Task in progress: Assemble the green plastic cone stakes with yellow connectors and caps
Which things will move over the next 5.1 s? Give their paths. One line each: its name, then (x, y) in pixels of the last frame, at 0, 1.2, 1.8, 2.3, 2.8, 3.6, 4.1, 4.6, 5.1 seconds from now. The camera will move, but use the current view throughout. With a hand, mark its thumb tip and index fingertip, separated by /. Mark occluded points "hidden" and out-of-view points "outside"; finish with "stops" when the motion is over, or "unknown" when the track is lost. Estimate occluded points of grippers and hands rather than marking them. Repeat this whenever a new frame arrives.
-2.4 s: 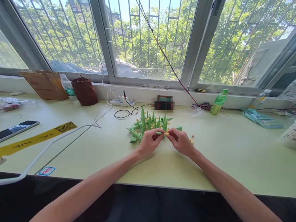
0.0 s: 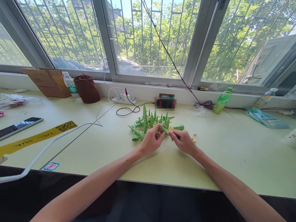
green plastic cone stake: (164, 130) (158, 132) hidden hidden hidden hidden hidden hidden hidden
green plastic cone stake: hidden (186, 142) (186, 142) (186, 142) (186, 142) (186, 142) (184, 145) (176, 142) (174, 140)
left hand: (166, 133)/(166, 129) (164, 132)/(156, 139) (164, 132)/(159, 131) (170, 146)/(171, 144) (169, 146)/(170, 145) (169, 146)/(169, 149) (169, 146)/(169, 150) (170, 144)/(171, 146) (169, 137)/(169, 133)
right hand: (169, 132)/(175, 141) (177, 125)/(181, 135) (190, 120)/(191, 124) (190, 130)/(189, 130) (185, 130)/(185, 130) (182, 132)/(186, 138) (180, 146)/(183, 142) (173, 142)/(180, 143) (169, 142)/(178, 141)

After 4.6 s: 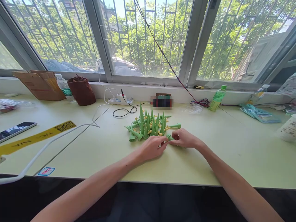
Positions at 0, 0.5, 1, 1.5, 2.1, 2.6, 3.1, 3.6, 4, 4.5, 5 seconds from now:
green plastic cone stake: (174, 141) (171, 138) (168, 141) (166, 151) (166, 152) (164, 140) (165, 141) (166, 143) (167, 141) (167, 140) (165, 139)
small yellow connector: hidden hidden hidden hidden (169, 138) (168, 130) stops
left hand: (167, 143)/(168, 145) (166, 136)/(166, 132) (165, 135)/(165, 131) (164, 141)/(163, 140) (166, 140)/(165, 143) (162, 129)/(165, 128) (163, 130)/(165, 128) (166, 131)/(163, 133) (165, 131)/(163, 132) (164, 130)/(163, 132) (163, 128)/(161, 131)
right hand: (170, 141)/(177, 142) (166, 141)/(175, 140) (169, 131)/(173, 138) (170, 142)/(172, 142) (170, 138)/(171, 141) (171, 128)/(169, 131) (170, 129)/(169, 131) (170, 130)/(169, 132) (172, 128)/(171, 130) (171, 129)/(171, 130) (170, 130)/(170, 132)

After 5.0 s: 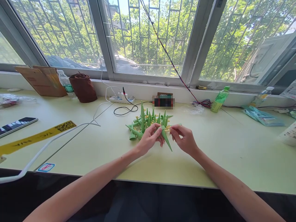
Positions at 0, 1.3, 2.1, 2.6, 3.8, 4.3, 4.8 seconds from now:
green plastic cone stake: (166, 139) (163, 140) (165, 141) (163, 137) (163, 137) (164, 136) (166, 130)
left hand: (164, 128)/(162, 131) (164, 131)/(162, 132) (169, 140)/(168, 137) (165, 135)/(163, 133) (166, 135)/(163, 133) (166, 135)/(165, 133) (161, 126)/(163, 143)
right hand: (171, 130)/(171, 132) (168, 133)/(168, 134) (169, 131)/(172, 142) (168, 132)/(167, 130) (167, 133)/(167, 137) (168, 132)/(172, 140) (172, 131)/(172, 137)

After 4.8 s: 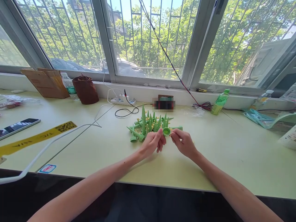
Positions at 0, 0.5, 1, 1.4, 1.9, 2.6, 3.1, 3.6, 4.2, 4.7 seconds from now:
left hand: (161, 128)/(164, 145) (165, 131)/(167, 142) (169, 140)/(168, 135) (167, 135)/(165, 131) (166, 130)/(167, 144) (168, 138)/(167, 132) (161, 126)/(166, 145) (167, 133)/(168, 140) (168, 138)/(168, 134) (164, 129)/(166, 148)

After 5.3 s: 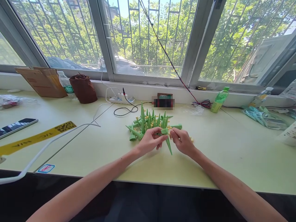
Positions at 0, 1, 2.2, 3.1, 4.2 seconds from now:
green plastic cone stake: (167, 141) (166, 136) (165, 134) stops
left hand: (169, 136)/(165, 136) (166, 130)/(168, 142) (164, 127)/(167, 144) (169, 138)/(166, 133) (170, 141)/(165, 140)

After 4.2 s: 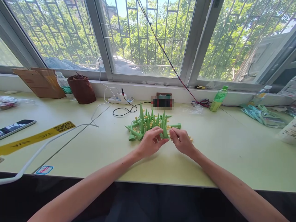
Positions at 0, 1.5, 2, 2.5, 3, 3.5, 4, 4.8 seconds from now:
green plastic cone stake: (165, 131) (165, 131) (166, 139) (165, 141) (166, 139) (164, 141) (160, 140) (159, 143)
left hand: (169, 140)/(165, 139) (169, 138)/(167, 133) (168, 131)/(165, 135) (166, 130)/(163, 134) (167, 133)/(165, 134) (165, 130)/(164, 136) (169, 136)/(168, 139) (168, 135)/(167, 139)
right hand: (170, 130)/(175, 139) (170, 129)/(174, 139) (170, 131)/(174, 140) (169, 132)/(172, 140) (169, 132)/(173, 141) (168, 133)/(172, 142) (166, 134)/(175, 142) (165, 136)/(174, 144)

